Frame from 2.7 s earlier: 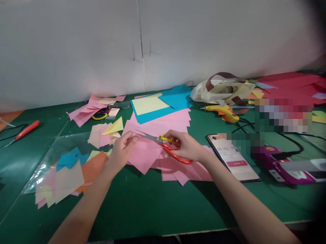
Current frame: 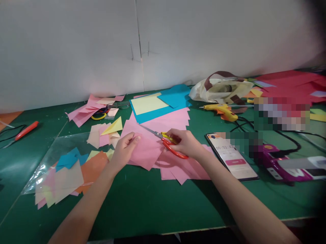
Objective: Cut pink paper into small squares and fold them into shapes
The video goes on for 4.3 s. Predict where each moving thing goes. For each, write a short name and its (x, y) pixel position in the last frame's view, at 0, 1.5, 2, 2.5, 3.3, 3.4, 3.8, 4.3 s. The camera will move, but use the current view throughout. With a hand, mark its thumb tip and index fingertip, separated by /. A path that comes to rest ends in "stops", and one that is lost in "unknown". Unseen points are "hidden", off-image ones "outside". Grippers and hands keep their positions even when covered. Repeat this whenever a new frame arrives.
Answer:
red and yellow handled scissors: (164, 139) (179, 125) stops
small pink paper square: (146, 152) (136, 138) (140, 144) (144, 150) (142, 137) (143, 137) (143, 138) (145, 140)
long notched pink paper sheet: (184, 169) (183, 173) (165, 148) (159, 131) (158, 134) (158, 134) (158, 135) (155, 138)
left hand: (139, 136)/(132, 146) (125, 129)/(126, 133) unknown
right hand: (164, 145)/(168, 140) (173, 170)/(167, 160) (172, 127)/(172, 126) (175, 130)/(177, 129) (171, 130)/(180, 112) (170, 131)/(172, 116) (170, 130)/(165, 123) (159, 136)/(152, 129)

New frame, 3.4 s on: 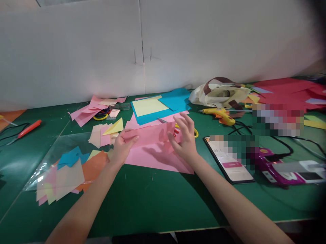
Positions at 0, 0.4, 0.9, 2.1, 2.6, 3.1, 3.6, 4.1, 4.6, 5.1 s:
small pink paper square: (144, 138) (144, 138) (146, 140) (151, 143) (152, 143) (152, 143) (151, 143) (152, 143) (151, 141) (146, 148)
long notched pink paper sheet: (158, 135) (158, 136) (155, 138) (165, 142) (165, 142) (165, 142) (165, 142) (166, 142) (165, 140) (159, 141)
left hand: (138, 136)/(134, 132) (135, 133)/(133, 132) (138, 136)/(137, 135) (146, 142)/(146, 141) (146, 144)/(144, 139) (146, 142)/(143, 147) (145, 142)/(142, 145) (145, 143)/(143, 148) (140, 134)/(156, 148) (142, 142)/(156, 147)
right hand: (170, 133)/(171, 118) (170, 132)/(165, 125) (159, 137)/(152, 130) (172, 131)/(165, 133) (175, 133)/(164, 130) (174, 131)/(162, 128) (171, 132)/(163, 127) (173, 132)/(163, 130) (173, 133)/(166, 133) (170, 140)/(162, 141)

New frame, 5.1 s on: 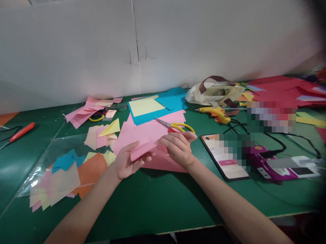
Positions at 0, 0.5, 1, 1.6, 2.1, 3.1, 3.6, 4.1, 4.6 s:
small pink paper square: (143, 148) (141, 145) (146, 150) (144, 153) (144, 153) (137, 135) (133, 134) (135, 135) (136, 135)
long notched pink paper sheet: (155, 142) (152, 138) (155, 141) (156, 147) (156, 147) (154, 125) (155, 123) (159, 119) (159, 123)
left hand: (139, 142)/(152, 147) (140, 145)/(143, 145) (142, 155)/(153, 140) (145, 156)/(154, 144) (147, 158)/(155, 145) (140, 143)/(140, 152) stops
right hand: (166, 140)/(158, 142) (161, 140)/(155, 142) (160, 137)/(154, 132) (165, 138)/(157, 140) (164, 141)/(156, 143) (177, 124)/(171, 126) (174, 124)/(170, 126) (153, 139)/(155, 145) (152, 139)/(155, 147)

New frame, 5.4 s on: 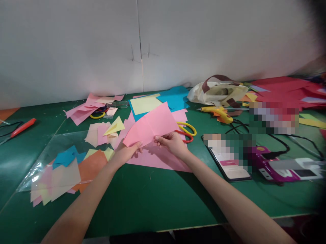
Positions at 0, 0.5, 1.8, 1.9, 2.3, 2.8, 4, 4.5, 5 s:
red and yellow handled scissors: (183, 129) (183, 129) (178, 128) (178, 128) (188, 116) (167, 133) (164, 137) stops
small pink paper square: (139, 134) (139, 134) (131, 129) (131, 129) (124, 125) (118, 125) (118, 125) (120, 125) (123, 126)
long notched pink paper sheet: (161, 121) (162, 123) (154, 116) (155, 116) (144, 106) (133, 98) (132, 101) (135, 102) (140, 101)
left hand: (142, 142)/(141, 152) (141, 142)/(139, 154) (140, 139)/(142, 143) (140, 140)/(139, 147) (136, 133)/(135, 137) (131, 130)/(131, 131) (132, 131)/(130, 133) (134, 132)/(132, 134) (135, 132)/(136, 135)
right hand: (154, 138)/(154, 142) (153, 139)/(155, 145) (178, 132)/(182, 131) (178, 131)/(182, 130) (184, 117)/(187, 123) (167, 141)/(168, 137) (164, 145)/(166, 142) (163, 143)/(166, 141) (164, 142)/(166, 141)

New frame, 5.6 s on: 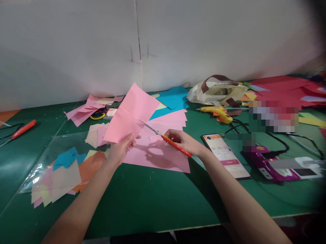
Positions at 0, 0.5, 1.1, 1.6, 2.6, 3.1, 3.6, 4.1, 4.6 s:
red and yellow handled scissors: (164, 138) (164, 137) (164, 136) (167, 138) outside (229, 237) (195, 208) stops
small pink paper square: (123, 127) (124, 127) (123, 127) (125, 128) (166, 206) (163, 187) (140, 174) (144, 176) (144, 175)
long notched pink paper sheet: (140, 103) (139, 103) (138, 105) (141, 105) (199, 173) (201, 156) (176, 143) (176, 148) (174, 149)
left hand: (135, 133)/(136, 138) (135, 133)/(136, 135) (135, 135)/(135, 133) (138, 135)/(137, 139) (183, 225)/(181, 223) (181, 209)/(179, 202) (155, 190)/(154, 197) (157, 195)/(155, 202) (154, 185)/(155, 191)
right hand: (164, 144)/(165, 143) (164, 143)/(166, 143) (164, 143)/(167, 143) (166, 146)/(171, 144) outside outside (196, 227)/(201, 218) (193, 221)/(202, 223) (191, 224)/(203, 224)

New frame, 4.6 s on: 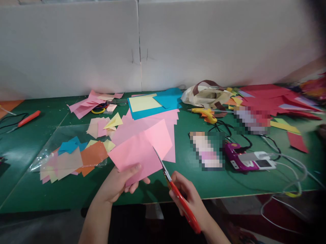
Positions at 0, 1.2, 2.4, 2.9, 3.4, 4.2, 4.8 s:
small pink paper square: (135, 157) (135, 158) (137, 160) (139, 161) (140, 162) (142, 164) (143, 163)
left hand: (142, 163)/(143, 169) (140, 160)/(142, 167) (143, 163)/(144, 170) (145, 163)/(146, 172) (147, 165)/(147, 175) (148, 167)/(149, 177) (148, 166)/(150, 171)
right hand: (166, 191)/(176, 193) (167, 190)/(174, 192) (166, 189)/(174, 190) (164, 188)/(173, 191) (164, 190)/(172, 191) (166, 190)/(173, 190) (167, 183)/(171, 186)

